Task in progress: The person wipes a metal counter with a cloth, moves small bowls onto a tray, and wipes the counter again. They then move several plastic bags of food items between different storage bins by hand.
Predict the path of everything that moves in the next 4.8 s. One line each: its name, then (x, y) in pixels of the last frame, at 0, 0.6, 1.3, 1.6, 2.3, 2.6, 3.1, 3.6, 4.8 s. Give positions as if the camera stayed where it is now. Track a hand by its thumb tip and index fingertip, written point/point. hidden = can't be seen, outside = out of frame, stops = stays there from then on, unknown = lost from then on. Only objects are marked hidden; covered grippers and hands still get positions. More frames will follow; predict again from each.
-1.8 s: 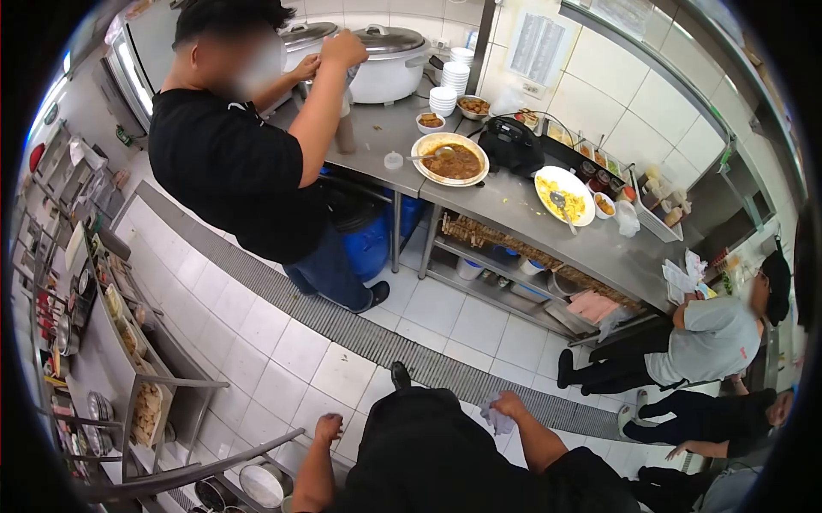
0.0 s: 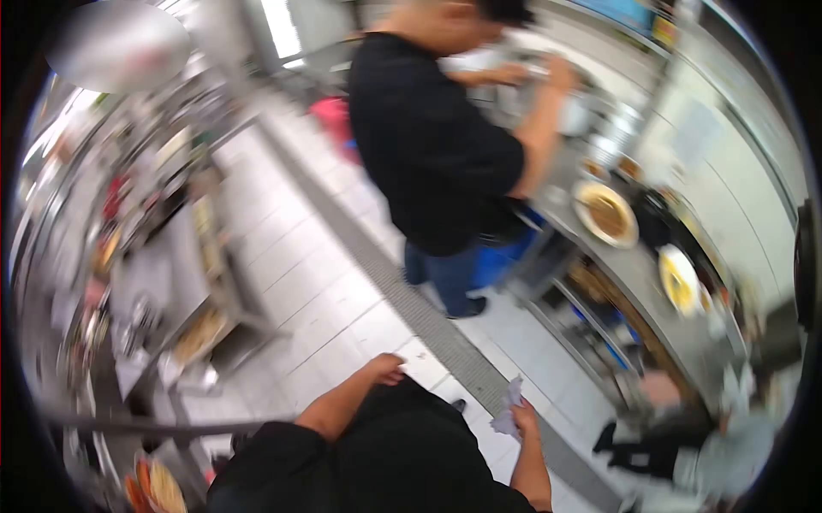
lavender cleaning cloth: (509, 410) (322, 318) (181, 280) (177, 273) (168, 223) (165, 218) stops
left hand: (403, 360)/(403, 364) (314, 302)/(328, 303) (180, 284)/(169, 289) (182, 267)/(170, 273) (169, 222)/(166, 224) (163, 218)/(160, 220) (159, 190)/(150, 197) (163, 201)/(160, 207) (156, 206)/(153, 211)
right hand: (509, 408)/(518, 398) (335, 291)/(338, 293) (351, 274)/(353, 278) (308, 208)/(311, 211) (251, 189)/(256, 191) (226, 169)/(229, 172) (169, 164)/(169, 165) (160, 188)/(160, 190) (159, 175)/(161, 174)

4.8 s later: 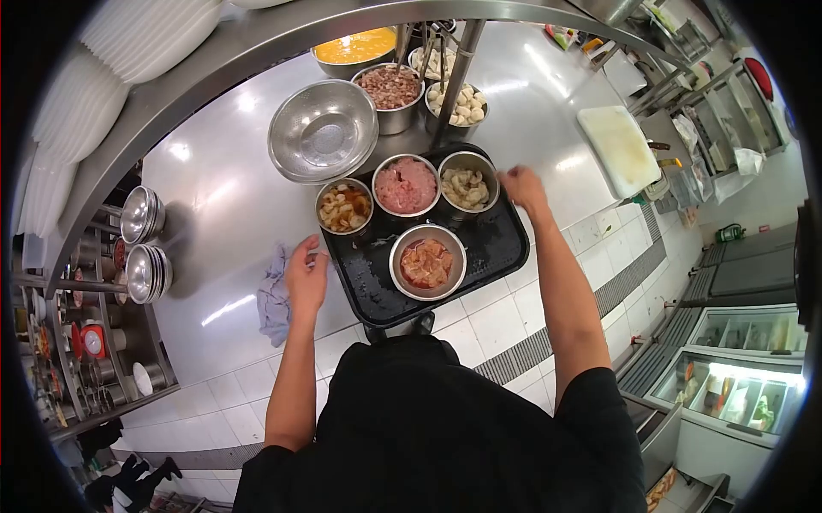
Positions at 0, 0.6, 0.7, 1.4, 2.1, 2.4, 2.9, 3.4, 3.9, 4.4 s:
lavender cleaning cloth: (274, 299) (274, 299) (274, 299) (274, 299) (285, 309) (296, 294) (296, 302) stops
steel bowl of marinated meat: (428, 263) (428, 263) (428, 263) (438, 261) (450, 252) stops
left hand: (323, 254)/(316, 238) (334, 264)/(330, 251) (344, 271)/(342, 261) (329, 226)/(334, 231) (295, 285)/(289, 287) (306, 279)/(298, 273) (305, 275)/(294, 265) (388, 263)/(370, 251) (394, 271)/(384, 263) (375, 329)/(367, 324)
right hand: (505, 175)/(511, 180) (499, 182)/(493, 195) (497, 197)/(491, 211) (469, 253)/(471, 260) (506, 249)/(501, 249) (507, 255)/(504, 255) (538, 242)/(538, 237) (538, 210)/(535, 215) (593, 126)/(591, 125) (543, 189)/(539, 189)

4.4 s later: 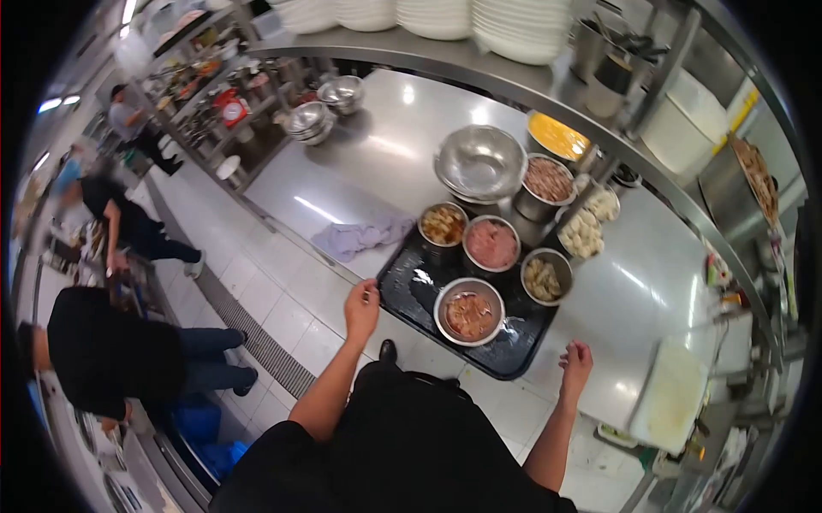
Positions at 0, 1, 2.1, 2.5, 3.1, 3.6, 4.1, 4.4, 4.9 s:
lavender cleaning cloth: (357, 239) (352, 246) (361, 233) (397, 281) hidden hidden hidden hidden hidden
left hand: (373, 289)/(373, 282) (356, 235)/(360, 247) (371, 230)/(374, 218) (501, 449)/(505, 443) (506, 441)/(500, 437) (653, 511)/(651, 507) (649, 495)/(645, 491) (671, 489)/(664, 486) (712, 468)/(708, 466)
right hand: (573, 344)/(571, 343) (453, 308)/(450, 310) (430, 382)/(427, 374) outside outside outside outside outside outside

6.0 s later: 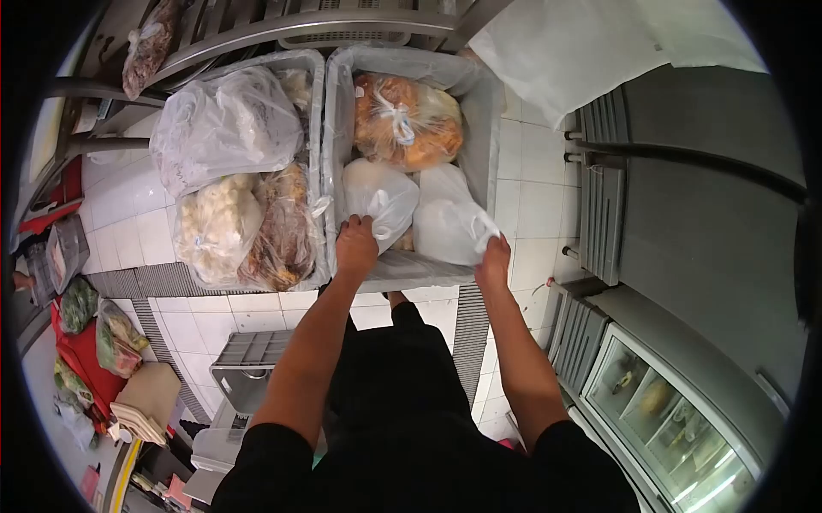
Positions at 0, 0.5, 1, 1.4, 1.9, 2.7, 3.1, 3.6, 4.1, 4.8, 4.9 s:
round knotted white plastic bag: (379, 203) (386, 204) (450, 220) (412, 209) (378, 207) (378, 210) (412, 237) (516, 285) (555, 309) (518, 238) (489, 204)
long knotted white plastic bag: (451, 215) (523, 265) (541, 283) (512, 256) (452, 220) (445, 222) (485, 229) (552, 245) (598, 295) (559, 235) (522, 211)
gray plastic-lined storage bin: (411, 167) (411, 167) (411, 167) (411, 167) (411, 167) (408, 168) (444, 188) (514, 246) (572, 273) (532, 218) (509, 182)
left hand: (368, 237)/(368, 223) (376, 231)/(377, 224) (457, 264)/(459, 249) (413, 244)/(420, 232) (372, 237)/(367, 223) (330, 308)/(331, 298) (354, 215)/(350, 201) (455, 200)/(425, 201) (548, 209)/(534, 199) (442, 287)/(433, 284) (430, 298)/(422, 298)
right hand: (488, 235)/(483, 227) (598, 304)/(589, 284) (599, 306)/(592, 288) (578, 290)/(569, 269) (484, 259)/(479, 248) (421, 262)/(412, 264) (475, 275)/(471, 281) (555, 282)/(554, 290) (566, 335)/(563, 341) (527, 280)/(521, 280) (516, 268)/(510, 267)

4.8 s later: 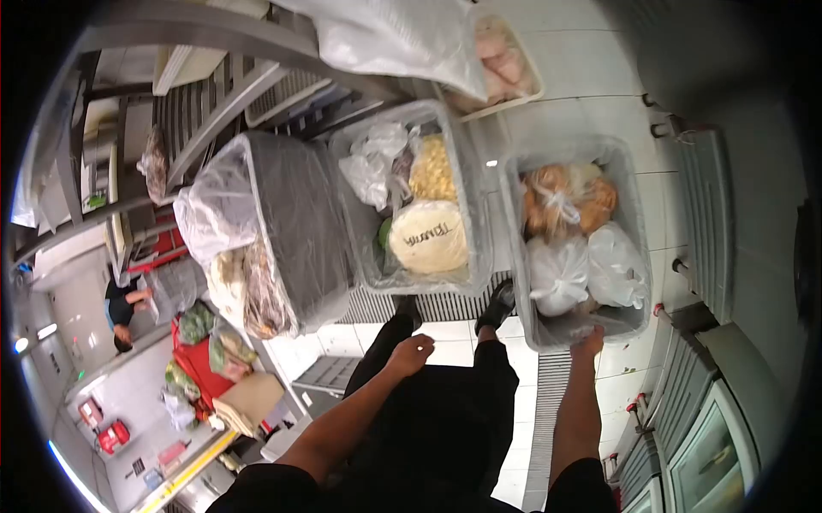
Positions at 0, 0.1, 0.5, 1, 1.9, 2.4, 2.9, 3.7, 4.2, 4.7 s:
round knotted white plastic bag: (559, 273) (519, 227) stops
long knotted white plastic bag: (615, 265) (567, 228) stops
gray plastic-lined storage bin: (575, 241) (542, 189) stops
clear bag of white food balls: (227, 285) (227, 285) (227, 285) (227, 285) (230, 281) (231, 284) (184, 310) (159, 149) (167, 152) (167, 152)
left hand: (435, 345)/(432, 340) (425, 356)/(423, 353) (462, 371)/(464, 369) (350, 371)/(355, 367) (213, 300)/(201, 287) (210, 302)/(206, 295) (149, 312)/(151, 302) (139, 213)/(149, 208) (242, 304)/(252, 299) (237, 316)/(251, 302)
right hand: (597, 324)/(590, 323) (585, 307)/(579, 304) (545, 316)/(544, 314) (455, 310)/(455, 303) (236, 283)/(242, 276) (270, 330)/(272, 326) (360, 354)/(363, 350) (290, 330)/(297, 328) (253, 294)/(272, 290) (247, 297)/(264, 296)

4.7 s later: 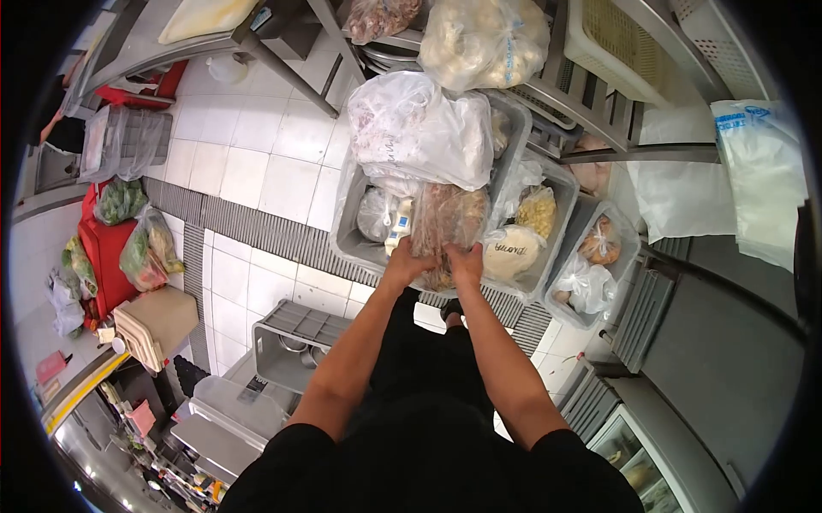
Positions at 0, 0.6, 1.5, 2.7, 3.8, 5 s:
clear bag of brown meat: (448, 231) (455, 258) (543, 53) (558, 194) (533, 202) (541, 50)
pack of white tubes with blue labels: (401, 223) (401, 223) (401, 223) (548, 269) (524, 259) (524, 259)
left hand: (435, 257)/(419, 241) (434, 314)/(426, 287) (394, 199)/(386, 199) (515, 214)/(517, 192) (489, 238)/(503, 210) (537, 269)/(536, 258)
right hand: (452, 242)/(466, 250) (478, 286)/(476, 273) (588, 95)/(576, 101) (568, 265)/(562, 278) (538, 205)/(538, 203) (545, 47)/(548, 27)

